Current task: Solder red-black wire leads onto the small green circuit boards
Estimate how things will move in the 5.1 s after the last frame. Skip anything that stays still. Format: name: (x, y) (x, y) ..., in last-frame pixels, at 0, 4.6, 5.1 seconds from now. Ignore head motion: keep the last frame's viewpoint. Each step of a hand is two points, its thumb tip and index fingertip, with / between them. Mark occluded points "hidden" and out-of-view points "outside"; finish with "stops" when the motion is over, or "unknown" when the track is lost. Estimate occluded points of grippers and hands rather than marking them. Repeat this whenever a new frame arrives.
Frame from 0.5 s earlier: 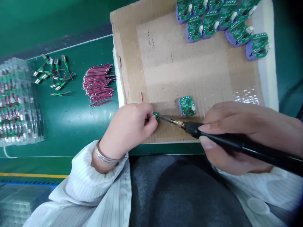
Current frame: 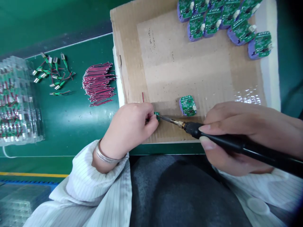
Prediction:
small green circuit board: (188, 106) (188, 106) (159, 106)
left hand: (152, 117)/(149, 124) (151, 114)/(149, 116) (152, 112)/(152, 119)

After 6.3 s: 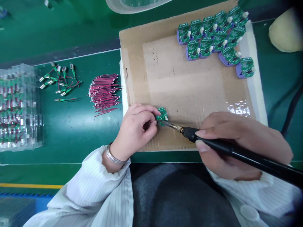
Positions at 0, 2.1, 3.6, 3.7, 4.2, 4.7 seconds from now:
black soldering iron: (227, 148) hidden (247, 120) (250, 118) (249, 120) (246, 119)
red-black wire lead with green connector: hidden hidden (178, 121) (183, 122) (188, 117) (188, 119)
left hand: (154, 121)/(155, 127) (154, 121)/(155, 126) (171, 125)/(174, 127) (176, 126)/(178, 128) (182, 123)/(180, 123) (183, 125)/(181, 129)

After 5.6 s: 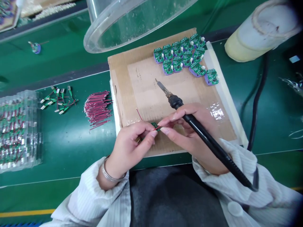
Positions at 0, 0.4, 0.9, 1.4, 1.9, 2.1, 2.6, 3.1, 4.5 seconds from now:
black soldering iron: (196, 126) (171, 136) (190, 131) (191, 131) (190, 130) (190, 130) (189, 130) (189, 131) hidden
small green circuit board: (154, 126) (146, 130) (151, 129) (152, 129) hidden hidden hidden hidden (149, 132)
red-black wire lead with green connector: (158, 129) (138, 128) (154, 132) (157, 132) (156, 132) (156, 132) (155, 130) (156, 132) hidden
left hand: (155, 132)/(155, 138) (137, 130)/(137, 135) (153, 134)/(151, 139) (157, 133)/(154, 138) (156, 132)/(154, 137) (158, 135)/(155, 135) (152, 133)/(152, 135) (155, 134)/(155, 137) (145, 135)/(146, 137)
right hand: (163, 129)/(173, 121) (157, 132)/(153, 127) (159, 132)/(164, 129) (159, 131)/(165, 129) (158, 132)/(165, 128) (160, 130)/(166, 127) stops

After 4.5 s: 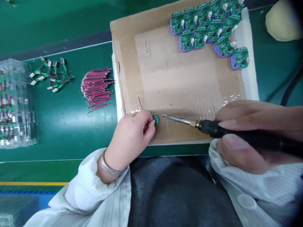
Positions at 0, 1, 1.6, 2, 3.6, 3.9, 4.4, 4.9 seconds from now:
black soldering iron: hidden (224, 138) (226, 138) (229, 138) (233, 139) (231, 137) (234, 136) (234, 136)

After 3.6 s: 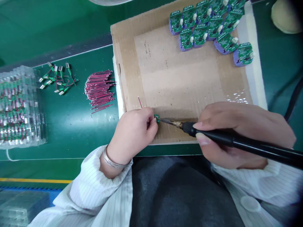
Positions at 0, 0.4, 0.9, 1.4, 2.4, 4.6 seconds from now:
black soldering iron: (230, 138) (227, 137) (231, 135) (231, 135) (226, 135) outside
small green circuit board: (156, 119) (155, 119) (155, 119) (156, 120) (156, 120) (100, 88)
left hand: (152, 121)/(150, 128) (151, 121)/(149, 127) (152, 121)/(151, 125) (150, 120)/(151, 123) (151, 121)/(152, 124) (89, 88)/(100, 84)
right hand: (201, 132)/(199, 133) (203, 132)/(200, 129) (211, 132)/(207, 129) (209, 133)/(203, 128) (202, 130)/(200, 127) (278, 120)/outside

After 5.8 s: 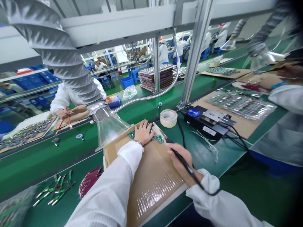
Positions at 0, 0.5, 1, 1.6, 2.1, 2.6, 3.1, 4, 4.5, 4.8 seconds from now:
black soldering iron: (178, 155) (170, 156) (175, 153) (172, 155) (170, 155) (168, 153) (170, 154) (178, 168) (140, 185) (139, 185)
small green circuit board: hidden hidden hidden hidden (129, 161) (129, 161) (130, 162) (133, 177) (123, 192) (122, 197)
cluster of green circuit boards: (143, 132) (133, 142) (132, 145) stops
left hand: (154, 131)/(152, 124) (146, 139)/(145, 132) (163, 158)/(161, 144) (122, 160)/(119, 150) (128, 171)/(127, 160) (129, 170)/(128, 159) (127, 171)/(127, 160) (132, 181)/(134, 171) (126, 197)/(126, 181) (124, 203)/(124, 186)
right hand: (169, 152)/(167, 147) (160, 151)/(161, 145) (164, 150)/(164, 144) (163, 151)/(163, 144) (160, 151)/(160, 144) (159, 152)/(159, 146) (159, 152)/(159, 146) (167, 164)/(166, 167) (137, 185)/(131, 185) (135, 190)/(131, 187)

